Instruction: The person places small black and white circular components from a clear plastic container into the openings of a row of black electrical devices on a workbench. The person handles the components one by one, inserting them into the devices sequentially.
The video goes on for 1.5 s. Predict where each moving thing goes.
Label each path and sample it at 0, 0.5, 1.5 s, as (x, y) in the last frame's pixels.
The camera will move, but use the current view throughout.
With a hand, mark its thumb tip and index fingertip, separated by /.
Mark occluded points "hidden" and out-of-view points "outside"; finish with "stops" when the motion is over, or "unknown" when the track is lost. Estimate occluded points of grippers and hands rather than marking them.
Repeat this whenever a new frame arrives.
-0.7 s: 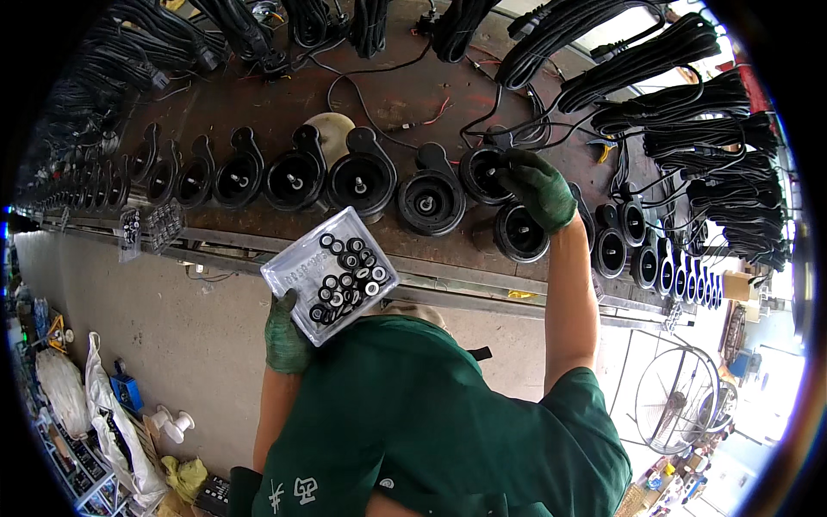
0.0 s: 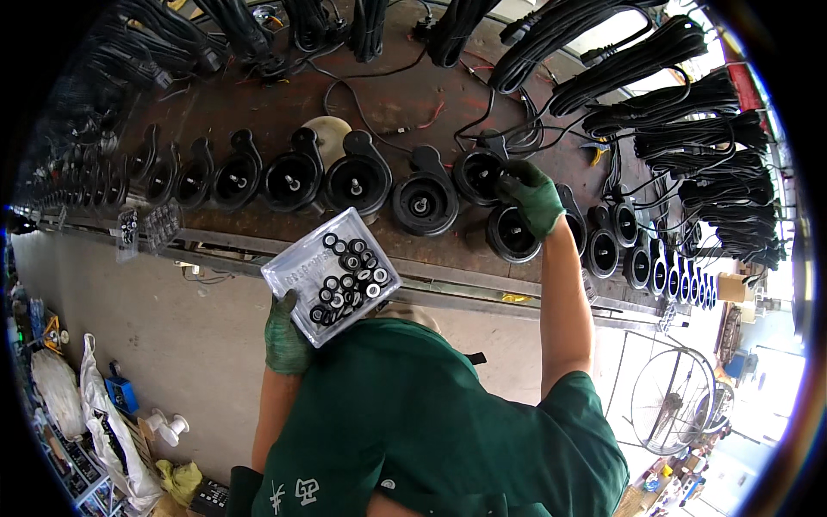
clear plastic container of black and white rings: (331, 277) (321, 282) (314, 300)
left hand: (294, 291)/(302, 265) (281, 298)/(293, 274) (275, 316)/(290, 289)
right hand: (503, 177)/(500, 164) (484, 175)/(479, 160) (532, 213)/(537, 207)

